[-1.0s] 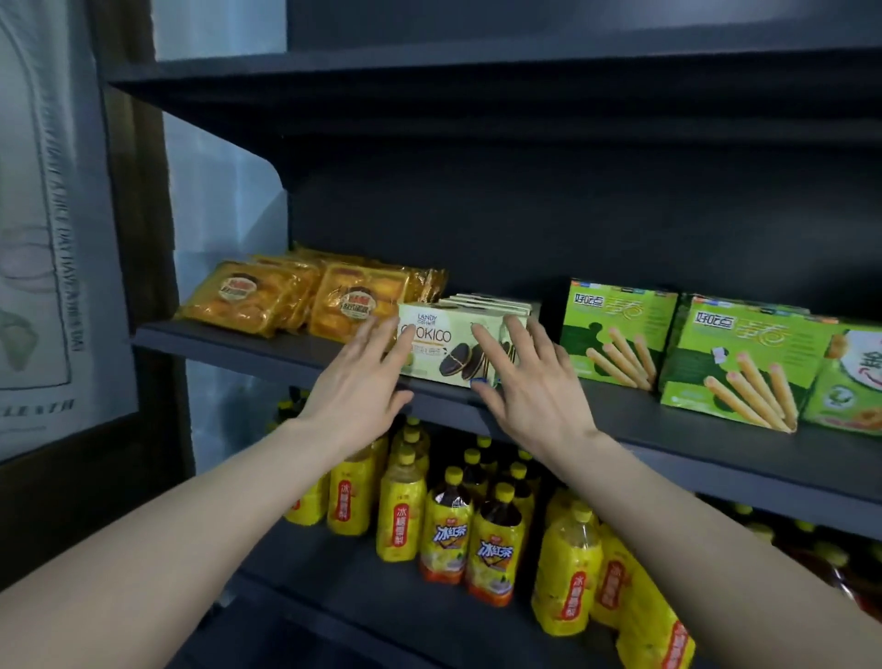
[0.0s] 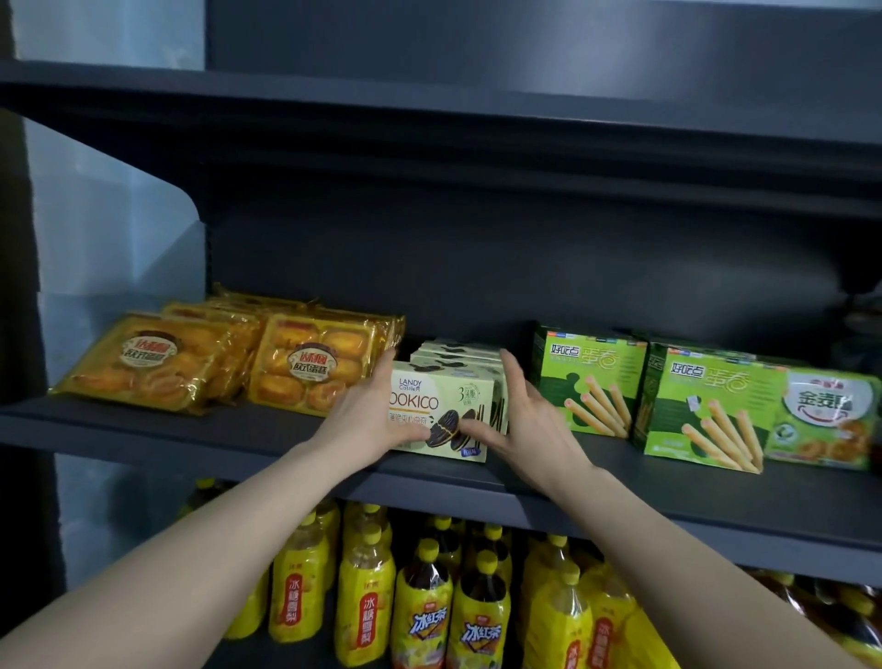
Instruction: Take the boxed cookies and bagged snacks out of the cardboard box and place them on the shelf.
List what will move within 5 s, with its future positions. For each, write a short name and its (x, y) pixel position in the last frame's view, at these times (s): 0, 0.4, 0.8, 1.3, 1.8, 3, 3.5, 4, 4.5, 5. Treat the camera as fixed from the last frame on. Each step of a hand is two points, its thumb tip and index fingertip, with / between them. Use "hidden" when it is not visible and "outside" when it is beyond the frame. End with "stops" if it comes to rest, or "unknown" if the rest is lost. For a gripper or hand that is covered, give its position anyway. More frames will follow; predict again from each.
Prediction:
bunch of pale green Cookico boxes: (441, 411) (456, 416) (468, 317) (464, 328) (468, 326) (482, 329) stops
bunch of golden cake packs: (314, 363) (314, 363) (314, 363) (314, 363) (314, 363) (321, 361) (318, 361) (317, 361) (320, 353) (297, 357)
left hand: (431, 436)/(397, 343) (443, 429)/(413, 338) (451, 313)/(395, 245) (441, 321)/(426, 303) (439, 361)/(417, 316) (312, 395)/(308, 338) (324, 381)/(300, 314) (326, 384)/(316, 321) (329, 383)/(311, 310) (277, 348)/(260, 282)
right hand: (459, 421)/(504, 349) (462, 413)/(498, 345) (483, 312)/(524, 259) (480, 321)/(503, 300) (471, 369)/(500, 315) (346, 390)/(328, 358) (338, 297)/(352, 304) (341, 295)/(356, 299) (330, 359)/(355, 327) (306, 334)/(322, 297)

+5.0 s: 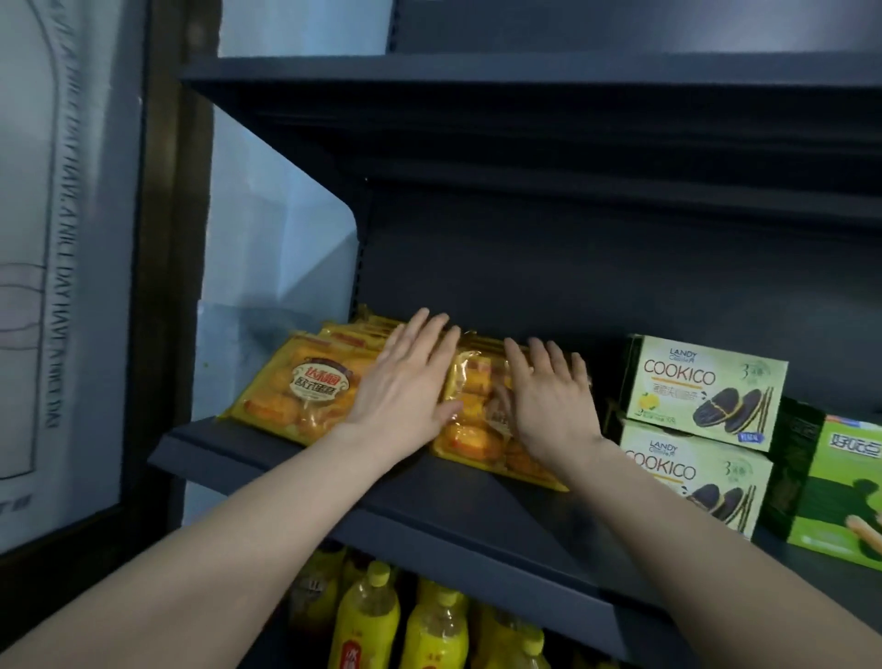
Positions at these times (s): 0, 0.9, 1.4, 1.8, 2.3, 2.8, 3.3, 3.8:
bunch of golden cake packs: (503, 414) (422, 356) (422, 356) (422, 356) (451, 353) (464, 371) (456, 371) (472, 380)
bunch of golden cake packs: (314, 388) (348, 382) (358, 391) (353, 384) (356, 373) stops
left hand: (468, 396)/(458, 314) (367, 429)/(345, 331) (371, 426)/(349, 326) (371, 424)/(351, 323) (388, 430)/(371, 324) (399, 427)/(384, 328) (392, 423)/(368, 324) (396, 423)/(401, 343)
right hand: (496, 380)/(512, 336) (364, 341)/(390, 309) (403, 311)/(420, 324) (390, 296)/(403, 312) (449, 375)/(472, 336) (444, 414)/(483, 344) (446, 418)/(490, 343) (446, 434)/(470, 362)

